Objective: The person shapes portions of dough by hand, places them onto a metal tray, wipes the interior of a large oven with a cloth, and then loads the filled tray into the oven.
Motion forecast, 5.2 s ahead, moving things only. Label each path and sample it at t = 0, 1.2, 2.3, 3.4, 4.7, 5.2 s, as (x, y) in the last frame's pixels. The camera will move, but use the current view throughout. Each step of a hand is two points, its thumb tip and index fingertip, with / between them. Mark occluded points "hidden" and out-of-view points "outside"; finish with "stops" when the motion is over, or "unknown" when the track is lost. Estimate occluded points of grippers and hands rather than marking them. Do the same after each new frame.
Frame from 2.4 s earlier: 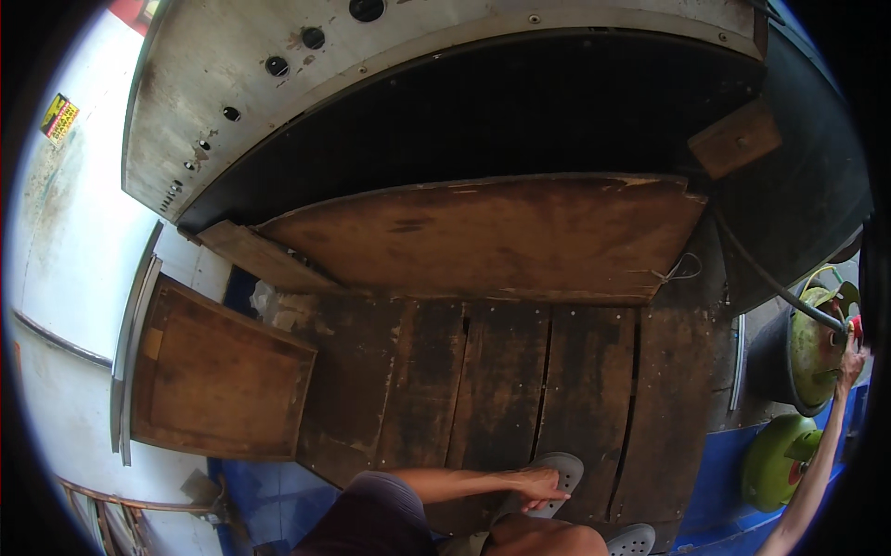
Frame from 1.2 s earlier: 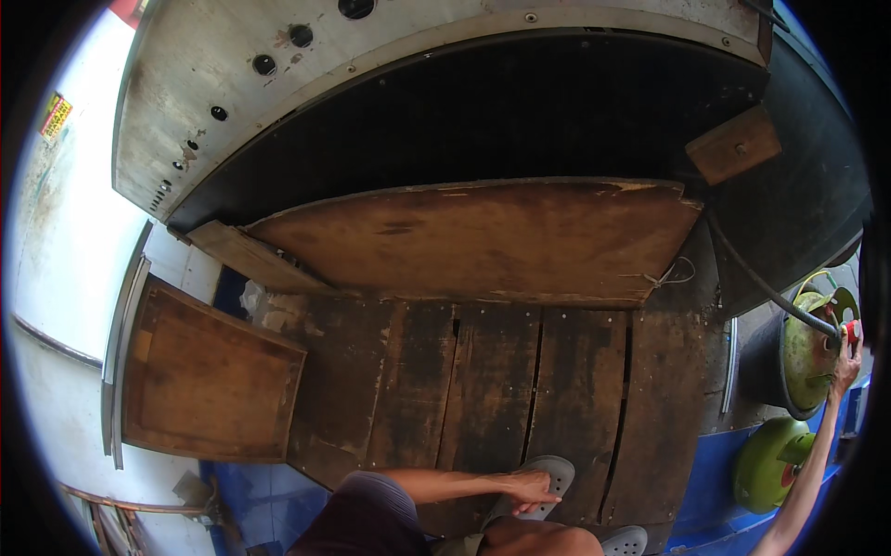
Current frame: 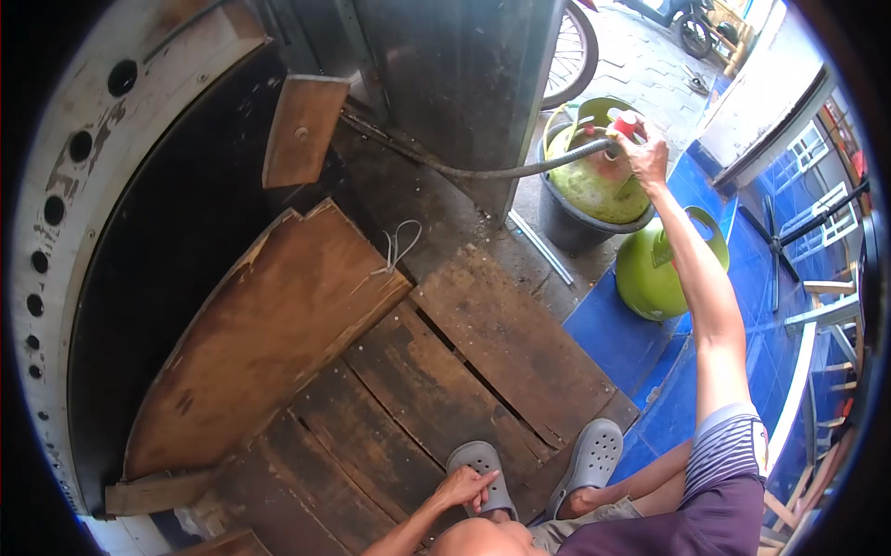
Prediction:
left hand: (497, 472)/(481, 499) (505, 466)/(494, 496) (409, 438)/(416, 457) unknown
right hand: (612, 132)/(626, 113) (632, 123)/(636, 109) (668, 128)/(660, 117) unknown

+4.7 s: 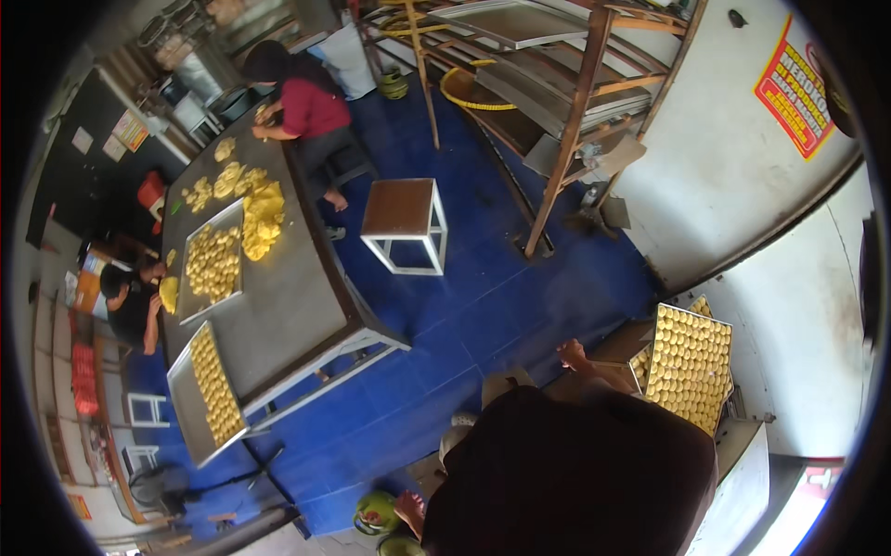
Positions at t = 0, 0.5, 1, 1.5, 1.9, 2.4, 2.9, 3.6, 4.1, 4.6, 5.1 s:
green checked cloth: hidden hidden hidden hidden (597, 189) (474, 244) (411, 370) (461, 526) outside outside outside
pink checked cloth: hidden hidden hidden hidden (589, 159) (451, 213) (402, 507) outside outside outside outside
left hand: (407, 488)/(407, 488) (387, 379)/(388, 378) (460, 338)/(455, 345) (457, 321)/(453, 324) (491, 271)/(489, 274) (450, 268)/(451, 263) (427, 478)/(417, 466) (482, 538)/(473, 532) outside (685, 547)/(692, 543) (680, 537)/(685, 537)
right hand: (556, 348)/(557, 350) (591, 206)/(600, 200) (599, 171)/(605, 168) (606, 172)/(608, 173) (602, 196)/(597, 197) (496, 250)/(488, 256) (419, 340)/(413, 351) (480, 498)/(464, 527) outside outside outside

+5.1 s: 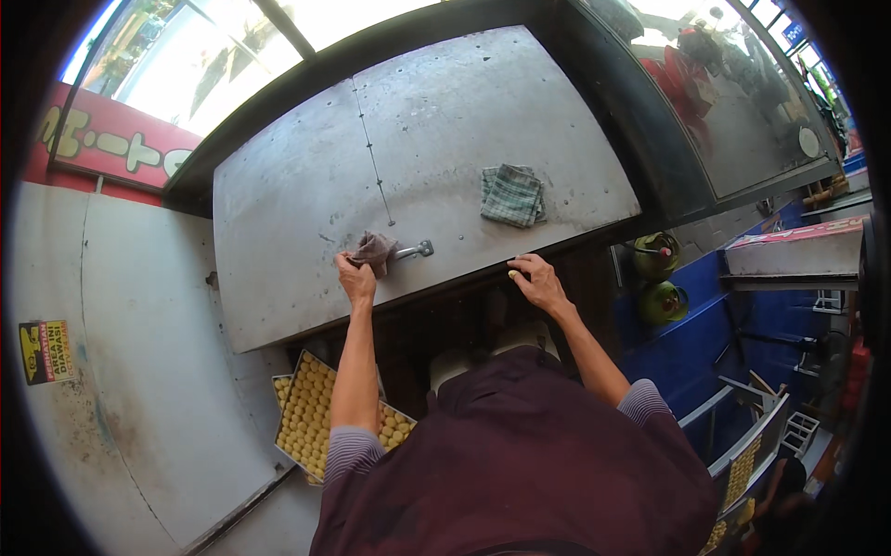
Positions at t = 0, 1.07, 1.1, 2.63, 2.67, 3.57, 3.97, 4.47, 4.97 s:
green checked cloth: (512, 196) (509, 191) (507, 184) (445, 132) (450, 136) (474, 172) (483, 216) (475, 193) (481, 214)
pink checked cloth: (372, 252) (388, 222) stops
left hand: (360, 259)/(350, 254) (473, 237)/(470, 223) (487, 232)/(482, 218) (390, 132)/(412, 127) (383, 131)/(405, 125) (436, 225)/(440, 221) (464, 281)/(462, 281) (453, 229)/(448, 219) (448, 242)/(449, 238)
right hand: (514, 273)/(512, 263) (521, 181)/(515, 177) (521, 178)/(517, 175) (486, 97)/(478, 95) (491, 91)/(482, 90) (558, 200)/(545, 180) (548, 262)/(544, 253) (514, 196)/(511, 186) (528, 224)/(523, 220)

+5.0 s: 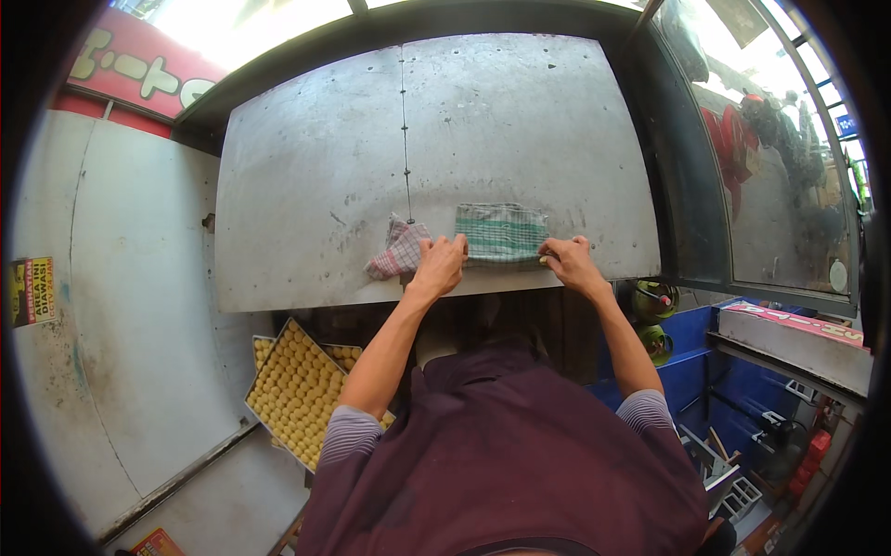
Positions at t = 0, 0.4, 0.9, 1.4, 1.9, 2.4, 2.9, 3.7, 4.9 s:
green checked cloth: (501, 232) (498, 227) (510, 239) (553, 255) (563, 296) (543, 368) (558, 258) (538, 96) (562, 276)
pink checked cloth: (398, 250) (408, 247) (364, 256) (340, 282) (411, 248) (432, 277) (381, 292) outside hidden
metal oven lid with handle: (425, 163) (425, 163) (425, 163) (425, 163) (453, 158) (448, 159) (467, 131) outside outside
left hand: (462, 255)/(464, 252) (420, 249)/(413, 236) (360, 256)/(364, 240) (323, 258)/(345, 235) (401, 253)/(397, 238) (434, 255)/(412, 239) (373, 198)/(371, 168) outside unknown
right hand: (547, 257)/(543, 252) (527, 247)/(520, 229) (520, 227)/(510, 221) (602, 232)/(558, 222) (551, 304)/(551, 281) (565, 351)/(555, 341) (574, 219)/(565, 213) (580, 77)/(550, 65) (613, 275)/(613, 263)

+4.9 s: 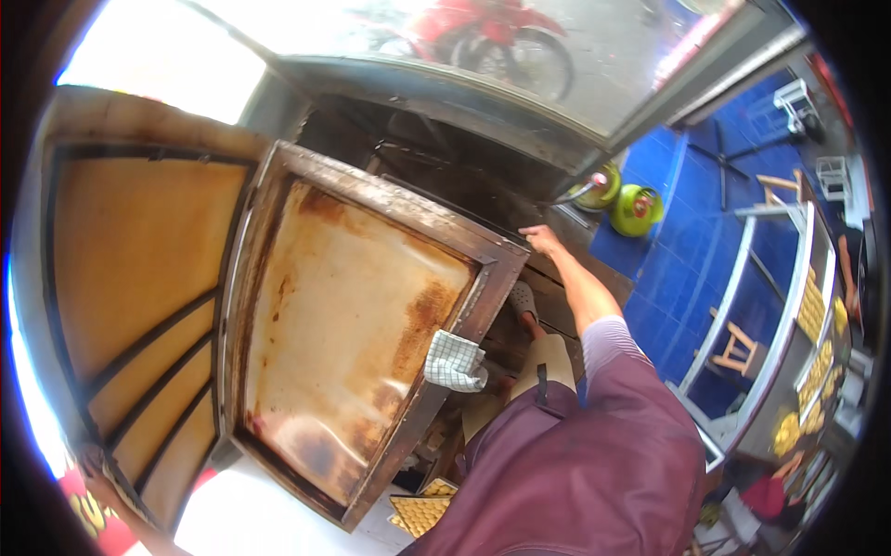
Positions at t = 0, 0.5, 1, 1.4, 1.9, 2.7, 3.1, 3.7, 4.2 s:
green checked cloth: (455, 361) (455, 361) (455, 361) (455, 361) (455, 361) (451, 344) (503, 414) (688, 412) (738, 430)
pink checked cloth: (92, 459) (98, 468) (99, 451) (91, 445) (94, 442) (199, 454) (497, 471) (691, 400) (733, 429)
metal oven lid with handle: (146, 285) (139, 301) (163, 287) (149, 276) (155, 274) (164, 238) stops
metal lid prop rod: (457, 210) (465, 214) (236, 112) (243, 109) (238, 125) hidden hidden hidden hidden
left hand: (82, 452)/(78, 450) (92, 469)/(85, 466) (93, 456)/(87, 457) (83, 446)/(78, 448) (87, 446)/(82, 448) (180, 447)/(172, 423) (466, 414)/(497, 401) (693, 414)/(689, 409) (720, 418)/(716, 414)
right hand: (528, 241)/(518, 231) (548, 246)/(530, 234) (261, 96)/(261, 89) (248, 111)/(254, 109) (243, 140)/(242, 129) (447, 362)/(436, 351) (496, 415)/(489, 401) (659, 496)/(659, 492) (644, 500)/(641, 498)

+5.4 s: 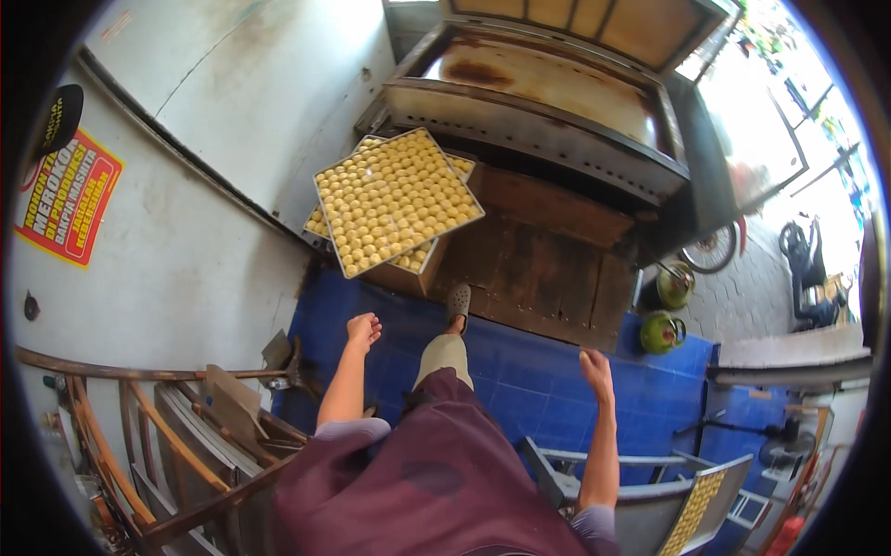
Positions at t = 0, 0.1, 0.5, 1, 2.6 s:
metal tray of dough rounds: (395, 199) (395, 199) (400, 227) (400, 222) (411, 222)
left hand: (373, 314)/(375, 313) (359, 294)/(362, 297) (341, 267)/(344, 287) (331, 258)/(340, 281) (322, 251)/(334, 257)
right hand: (581, 356)/(580, 351) (559, 297)/(555, 295) (482, 226)/(492, 229) (482, 191)/(488, 208) (482, 196)/(481, 182)

